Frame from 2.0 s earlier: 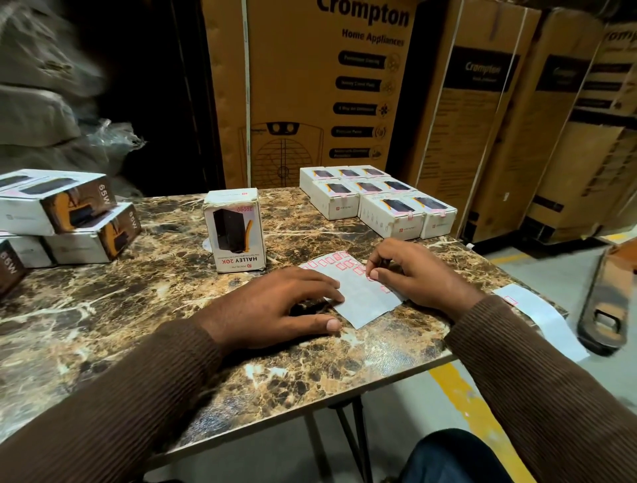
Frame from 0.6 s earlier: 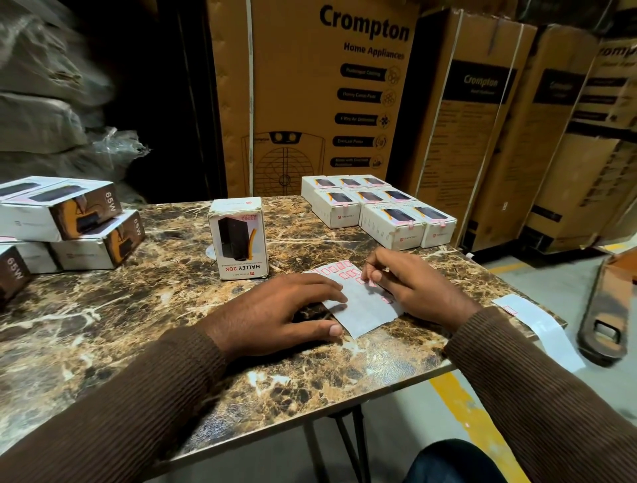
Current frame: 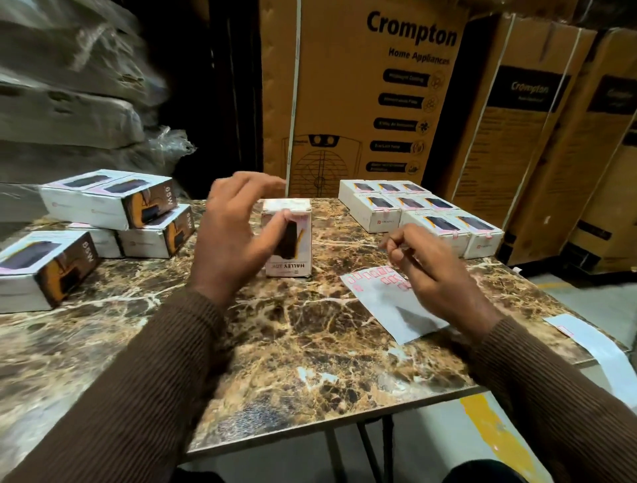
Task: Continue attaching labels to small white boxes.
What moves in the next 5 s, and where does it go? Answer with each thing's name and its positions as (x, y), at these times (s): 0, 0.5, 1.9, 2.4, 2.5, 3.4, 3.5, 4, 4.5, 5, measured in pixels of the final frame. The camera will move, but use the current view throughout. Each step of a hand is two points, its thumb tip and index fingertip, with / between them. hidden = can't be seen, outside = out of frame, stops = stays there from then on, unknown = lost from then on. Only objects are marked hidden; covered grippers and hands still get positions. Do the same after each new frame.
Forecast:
small pink-bordered label: (385, 249) (291, 208) (288, 216) (288, 216) (288, 216) (287, 217) (287, 215) hidden hidden hidden
left hand: (281, 210)/(278, 184) (279, 224)/(275, 199) (283, 217)/(276, 208) (281, 216)/(276, 207) stops
right hand: (394, 247)/(390, 257) (301, 206)/(298, 211) (299, 211)/(297, 207) (297, 215)/(293, 195) (297, 215)/(292, 187) (296, 215)/(294, 207) (300, 212)/(295, 205) (295, 214)/(290, 208) (298, 215)/(293, 207) (302, 214)/(296, 206)

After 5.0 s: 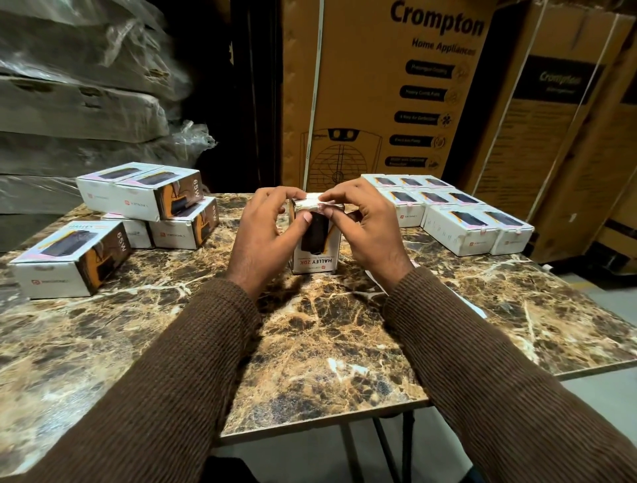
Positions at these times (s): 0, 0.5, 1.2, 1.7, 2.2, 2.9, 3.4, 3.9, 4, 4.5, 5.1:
small white Halley 20K box: (316, 235) (310, 231) (322, 256) (310, 250) (322, 246) (360, 217) (418, 230) (421, 231) (422, 231) (424, 232) (429, 230)
left hand: (305, 212)/(303, 197) (293, 216)/(278, 218) (302, 221)/(300, 231) (299, 201)/(311, 219) (299, 229)/(301, 228) (346, 217)/(345, 206) (417, 227)/(414, 218) (419, 237)/(414, 221) (423, 238)/(420, 225) (428, 238)/(426, 224) (370, 220)/(376, 211)
right hand: (330, 207)/(324, 199) (333, 225)/(339, 223) (332, 225)/(330, 223) (323, 246)/(322, 240) (352, 227)/(343, 223) (385, 210)/(385, 208) (442, 218)/(439, 215) (448, 224)/(448, 223) (448, 224)/(449, 224) (456, 216)/(452, 222) (406, 222)/(400, 222)

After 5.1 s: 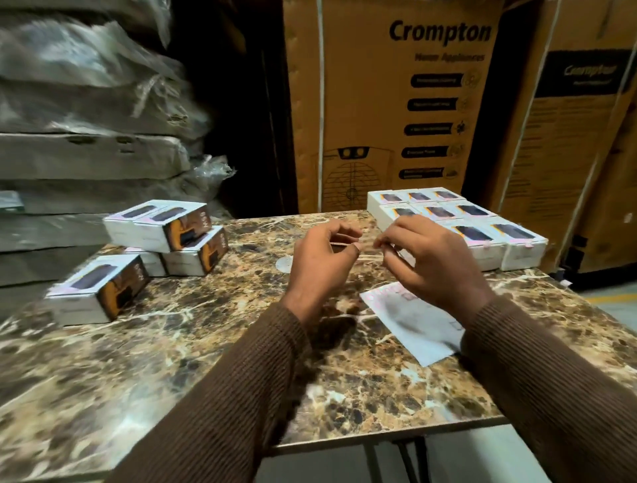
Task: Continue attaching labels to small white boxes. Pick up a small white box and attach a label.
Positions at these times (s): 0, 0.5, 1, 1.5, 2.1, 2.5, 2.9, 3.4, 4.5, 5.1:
small white Halley 20K box: (99, 288) (99, 288) (95, 295) (251, 275) (325, 281) (325, 262) (318, 258) (316, 261) (320, 262) (314, 259)
left hand: (356, 244)/(361, 234) (91, 264)/(102, 254) (73, 279)/(82, 271) (223, 260)/(225, 254) (310, 258)/(307, 250) (310, 254)/(304, 228) (306, 264)/(300, 218) (303, 246)/(296, 228) (309, 246)/(308, 234) (296, 243)/(297, 227)
right hand: (387, 245)/(384, 245) (143, 292)/(130, 294) (90, 285)/(94, 280) (248, 255)/(250, 252) (333, 256)/(333, 248) (332, 254)/(332, 233) (336, 258)/(330, 238) (340, 227)/(328, 219) (341, 237)/(337, 225) (359, 225)/(354, 216)

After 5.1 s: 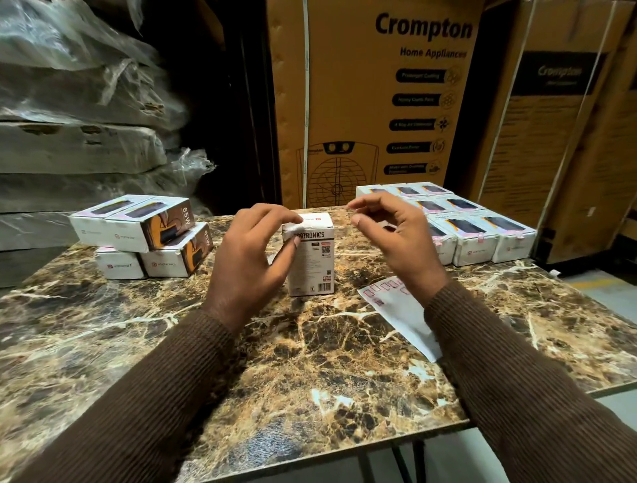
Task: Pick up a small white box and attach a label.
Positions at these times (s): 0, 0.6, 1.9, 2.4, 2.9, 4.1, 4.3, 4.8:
white sheet of pink labels: (401, 314) (432, 317) (428, 316) (432, 319) (437, 320) (317, 322) stops
small pink-bordered label: hidden hidden (422, 279) (421, 275) (413, 273) (307, 227) stops
left hand: (291, 239)/(292, 221) (405, 337)/(415, 303) (403, 343)/(407, 314) (401, 342)/(405, 313) (404, 340)/(408, 310) (289, 235)/(288, 223) stops
right hand: (358, 218)/(352, 209) (422, 253)/(415, 250) (422, 278)/(428, 286) (425, 265)/(425, 271) (419, 268)/(416, 269) (313, 223)/(309, 224) stops

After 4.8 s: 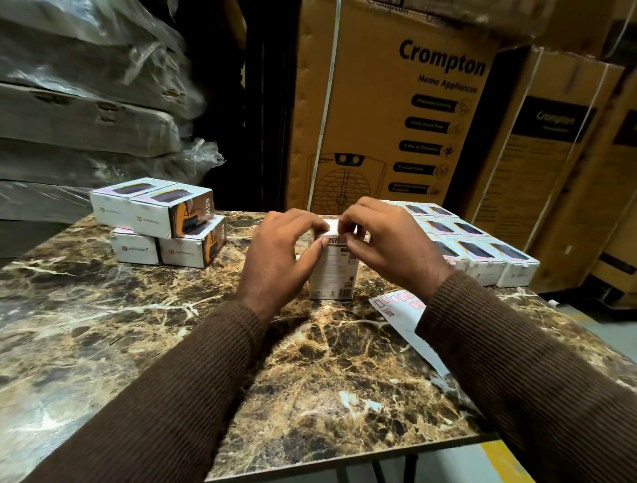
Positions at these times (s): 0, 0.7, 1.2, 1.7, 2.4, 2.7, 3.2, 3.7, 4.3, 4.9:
small white Halley 20K box: (333, 261) (334, 261) (334, 261) (333, 260) (334, 261) (335, 260) (334, 260) (333, 260) (336, 258) (331, 244)
left hand: (323, 237)/(321, 228) (323, 237)/(320, 227) (322, 237)/(321, 228) (324, 239)/(322, 230) (322, 240)/(322, 229) (320, 241)/(322, 227) (320, 241)/(321, 228) (321, 242)/(322, 228) (321, 248)/(318, 218) (311, 249)/(305, 250)
right hand: (348, 233)/(345, 233) (346, 229)/(341, 229) (346, 229)/(348, 221) (342, 232)/(346, 231) (340, 231)/(341, 227) (348, 233)/(343, 229) (343, 233)/(341, 232) (346, 240)/(345, 238) (365, 237)/(361, 224) (358, 249)/(356, 243)

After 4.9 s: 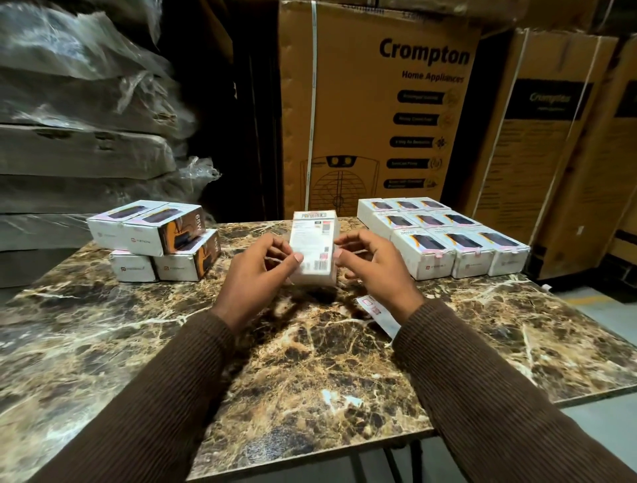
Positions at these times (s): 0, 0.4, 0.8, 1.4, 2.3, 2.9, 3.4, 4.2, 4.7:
small white Halley 20K box: (314, 248) (310, 267) (307, 267) (318, 264) stops
white sheet of pink labels: (379, 315) (379, 315) (379, 315) (379, 315) (379, 315) (434, 336) (431, 344) (433, 339) (432, 339)
left hand: (293, 255)/(288, 256) (294, 264)/(289, 257) (293, 279)/(280, 265) (296, 255)/(291, 227) (296, 261)/(295, 235) (407, 343)/(407, 318) (416, 360)/(422, 328) (417, 360)/(422, 328) (418, 358)/(425, 320)
right hand: (339, 250)/(338, 245) (336, 262)/(328, 253) (335, 265)/(338, 267) (343, 246)/(343, 230) (351, 247)/(348, 218) (445, 322)/(436, 314) (423, 314)/(419, 309) (430, 299)/(431, 307) (422, 301)/(422, 312)

